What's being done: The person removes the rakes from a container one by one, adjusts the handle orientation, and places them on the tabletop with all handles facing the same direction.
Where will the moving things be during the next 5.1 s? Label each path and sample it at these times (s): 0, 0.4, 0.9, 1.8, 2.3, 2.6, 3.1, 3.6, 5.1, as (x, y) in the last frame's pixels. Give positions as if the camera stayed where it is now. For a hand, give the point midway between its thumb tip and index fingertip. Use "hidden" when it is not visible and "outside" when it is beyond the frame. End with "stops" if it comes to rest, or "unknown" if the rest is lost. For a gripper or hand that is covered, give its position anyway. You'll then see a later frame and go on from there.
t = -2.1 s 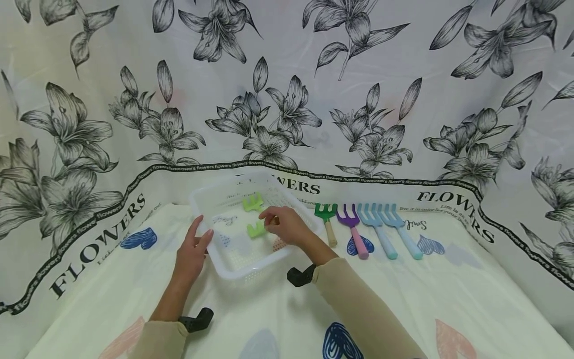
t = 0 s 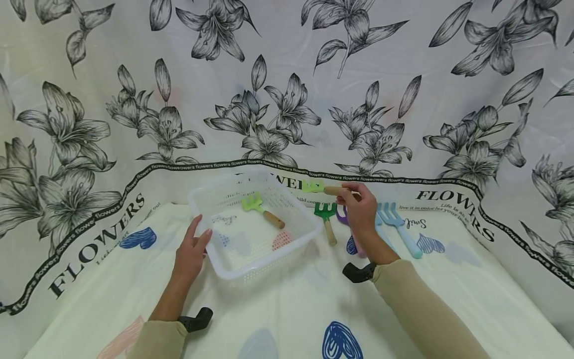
light green rake with wooden handle: (328, 190) (354, 197) (380, 202) (410, 213) (420, 220) (424, 221) (427, 223) (426, 224) (421, 230)
right hand: (337, 187) (365, 191) (392, 196) (425, 208) (435, 216) (440, 219) (445, 223) (442, 232) (435, 244)

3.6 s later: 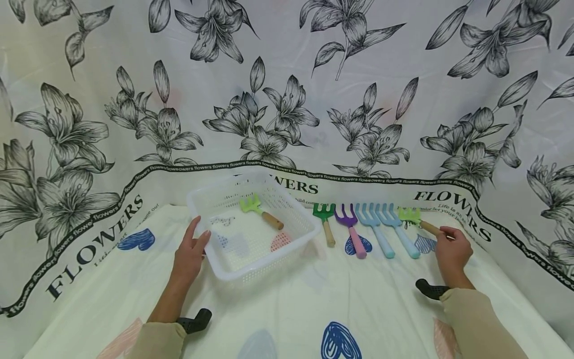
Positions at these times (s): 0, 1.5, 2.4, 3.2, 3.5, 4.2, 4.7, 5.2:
right hand: (440, 232) (432, 244) (409, 213) (358, 204) (343, 207) (316, 215) (301, 215) (285, 214)

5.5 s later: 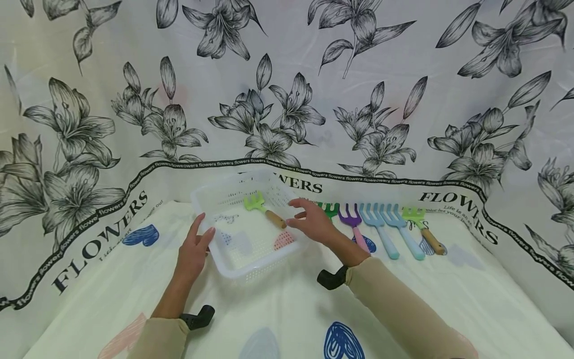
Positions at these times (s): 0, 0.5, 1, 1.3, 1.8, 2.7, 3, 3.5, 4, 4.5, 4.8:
light green rake with wooden handle: (265, 211) (265, 211) (265, 211) (265, 211) (265, 211) (262, 212) (262, 213) (263, 207) (275, 212) (277, 218) (278, 223)
right hand: (281, 213) (273, 212) (263, 217) (261, 216) (258, 220) (251, 227) (251, 226) (253, 214) (268, 209) (277, 207) (285, 209)

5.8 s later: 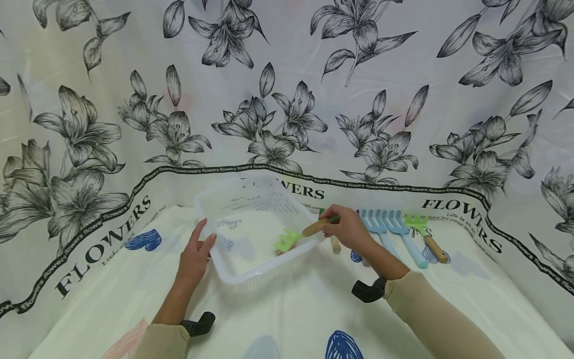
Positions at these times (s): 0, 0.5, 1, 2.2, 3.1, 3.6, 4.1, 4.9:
light green rake with wooden handle: (304, 233) (319, 231) (342, 226) (424, 223) (451, 231) (458, 238) (454, 238) (454, 242)
right hand: (314, 224) (338, 226) (366, 216) (444, 209) (474, 227) (476, 241) (474, 246) (478, 262)

